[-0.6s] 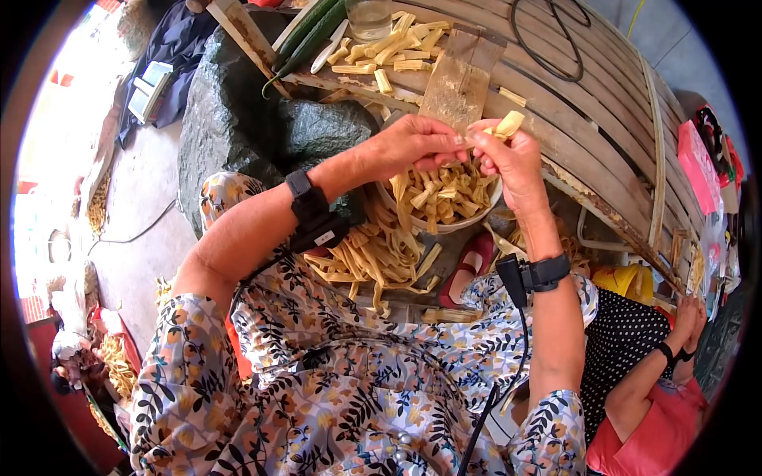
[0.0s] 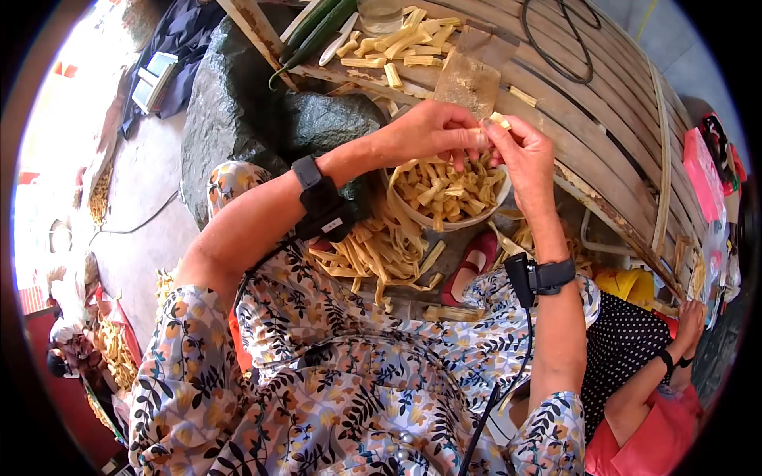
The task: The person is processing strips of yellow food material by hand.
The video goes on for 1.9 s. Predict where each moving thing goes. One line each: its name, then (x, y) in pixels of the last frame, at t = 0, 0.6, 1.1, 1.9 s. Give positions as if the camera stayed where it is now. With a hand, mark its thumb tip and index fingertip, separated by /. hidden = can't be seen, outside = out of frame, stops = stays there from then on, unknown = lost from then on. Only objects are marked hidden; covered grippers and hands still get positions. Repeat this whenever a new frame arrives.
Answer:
long yellow food strip: (497, 121) (498, 115) (501, 111) (494, 56)
left hand: (482, 136)/(479, 146) (494, 125)/(489, 145) (469, 137)/(466, 143) (462, 51)/(460, 58)
right hand: (490, 123)/(484, 124) (509, 101)/(498, 105) (486, 118)/(485, 114) (514, 58)/(512, 60)

